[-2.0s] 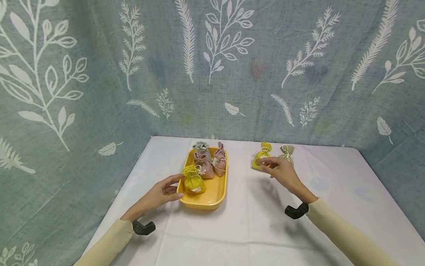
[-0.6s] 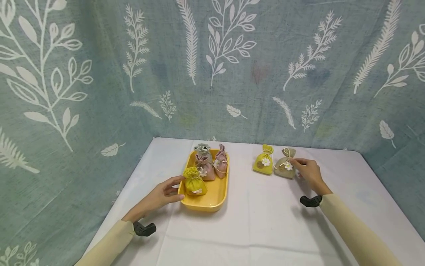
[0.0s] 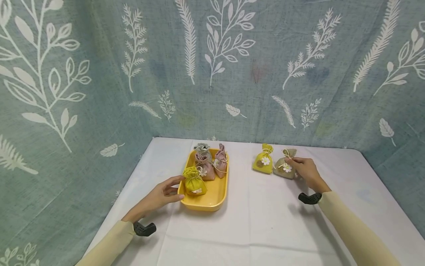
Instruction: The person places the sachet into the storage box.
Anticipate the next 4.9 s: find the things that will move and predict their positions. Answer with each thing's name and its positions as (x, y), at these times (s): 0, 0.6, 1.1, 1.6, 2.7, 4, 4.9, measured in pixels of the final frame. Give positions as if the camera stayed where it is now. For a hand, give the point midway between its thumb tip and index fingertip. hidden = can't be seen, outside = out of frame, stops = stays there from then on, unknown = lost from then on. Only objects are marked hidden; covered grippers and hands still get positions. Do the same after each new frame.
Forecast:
gray-beige sachet with white flower: (286, 166) (286, 166) (283, 166) (276, 164) (253, 167) (217, 165) (215, 179)
right hand: (280, 157) (279, 159) (277, 159) (269, 161) (246, 164) (213, 164) (224, 159)

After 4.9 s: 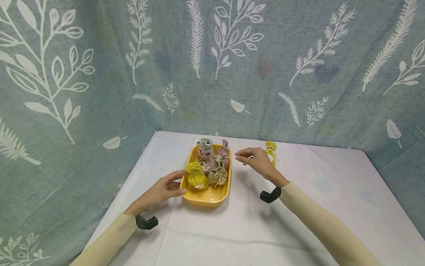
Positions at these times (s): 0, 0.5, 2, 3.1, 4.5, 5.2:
yellow sachet with white flower: (269, 157) (269, 157) (267, 161) (266, 162) (249, 170) (232, 177)
right hand: (228, 156) (257, 153) (259, 154) (257, 158) (238, 165) (222, 174)

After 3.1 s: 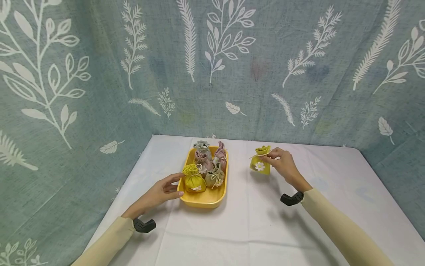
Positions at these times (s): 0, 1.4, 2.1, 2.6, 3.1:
yellow sachet with white flower: (260, 162) (242, 169) (226, 177) (216, 183) (210, 185)
right hand: (252, 158) (233, 165) (218, 174) (207, 181) (201, 182)

